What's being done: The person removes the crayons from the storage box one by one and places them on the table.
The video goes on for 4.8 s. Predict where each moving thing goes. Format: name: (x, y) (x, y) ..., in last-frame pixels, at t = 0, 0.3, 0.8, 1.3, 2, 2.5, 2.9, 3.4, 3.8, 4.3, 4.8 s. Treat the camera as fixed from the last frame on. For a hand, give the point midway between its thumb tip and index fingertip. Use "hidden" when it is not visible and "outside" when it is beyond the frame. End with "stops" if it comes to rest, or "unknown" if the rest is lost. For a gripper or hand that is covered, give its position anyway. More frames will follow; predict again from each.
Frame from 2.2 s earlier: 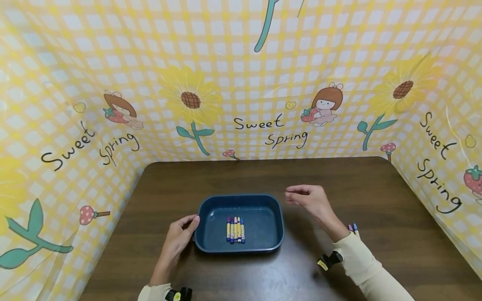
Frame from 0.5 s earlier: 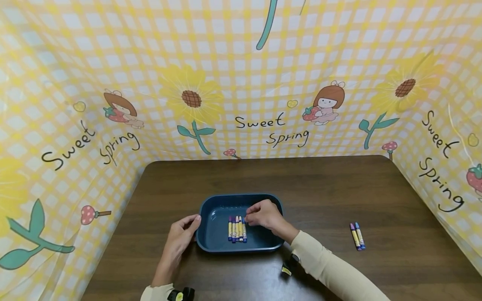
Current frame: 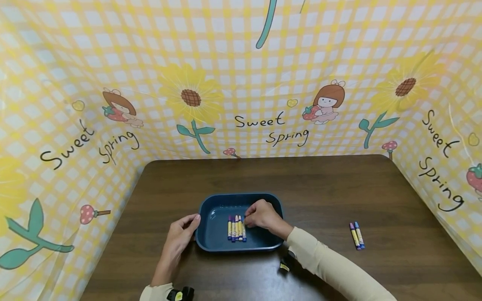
blue crayon: (244, 229) (244, 229) (244, 230) (247, 231) (249, 229) (250, 228) (249, 227) (250, 221) (255, 216) (261, 212) (270, 208)
right hand: (236, 220) (234, 222) (235, 224) (239, 224) (235, 224) (238, 224) (236, 220) (237, 213) (242, 209) (248, 205) (259, 201)

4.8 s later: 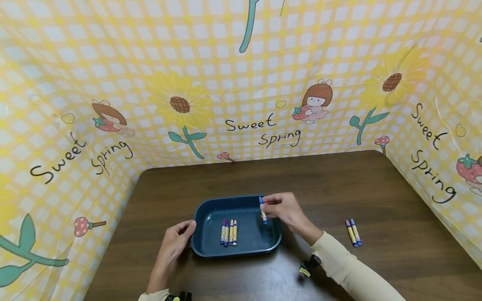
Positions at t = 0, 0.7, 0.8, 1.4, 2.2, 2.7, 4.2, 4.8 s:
blue crayon: (263, 210) (278, 205) (281, 205) (295, 202) (315, 202) (327, 204) (357, 219) (365, 223)
right hand: (252, 203) (268, 198) (271, 198) (286, 194) (305, 195) (317, 196) (343, 212) (351, 217)

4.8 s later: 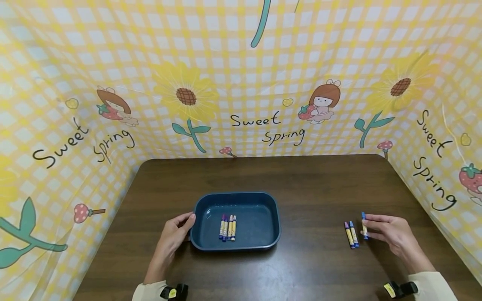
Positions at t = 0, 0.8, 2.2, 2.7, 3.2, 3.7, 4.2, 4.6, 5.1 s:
blue crayon: (364, 226) (368, 233) (362, 233) (358, 234) stops
right hand: (351, 219) (353, 227) (349, 227) (352, 227) (352, 222) (345, 214) (334, 206) (322, 201) (308, 195)

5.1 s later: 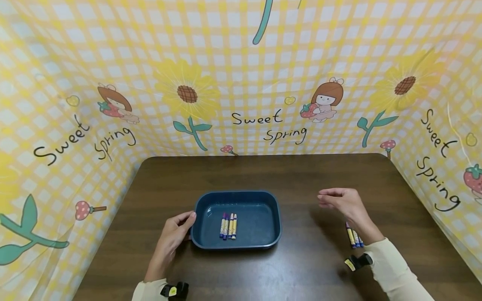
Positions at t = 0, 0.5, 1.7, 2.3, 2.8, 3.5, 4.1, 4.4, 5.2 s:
right hand: (310, 194) (294, 191) (264, 193) (244, 198) (228, 208) (226, 215) (227, 219) (227, 223) (229, 226)

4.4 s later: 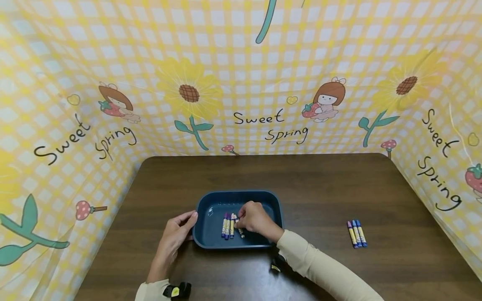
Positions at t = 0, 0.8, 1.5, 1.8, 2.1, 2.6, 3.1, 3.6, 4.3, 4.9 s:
white crayon: (240, 228) (238, 224) (240, 224) (238, 224) (238, 220) (244, 214) (248, 212) (254, 207) (271, 201) (288, 200)
right hand: (229, 223) (231, 226) (230, 221) (228, 220) (229, 215) (234, 210) (238, 207) (245, 203) (262, 196) (279, 195)

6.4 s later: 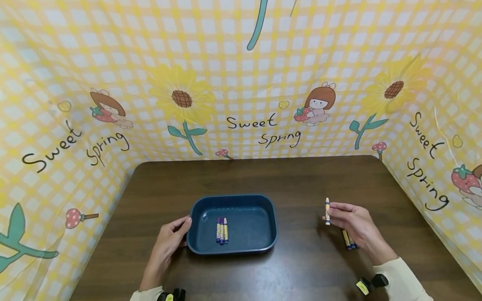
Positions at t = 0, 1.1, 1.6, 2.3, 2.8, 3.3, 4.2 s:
white crayon: (328, 212) (356, 220) (362, 225) (363, 232) (362, 232) (361, 234) (359, 235)
right hand: (319, 207) (348, 215) (353, 221) (350, 230) (349, 230) (349, 230) (351, 227)

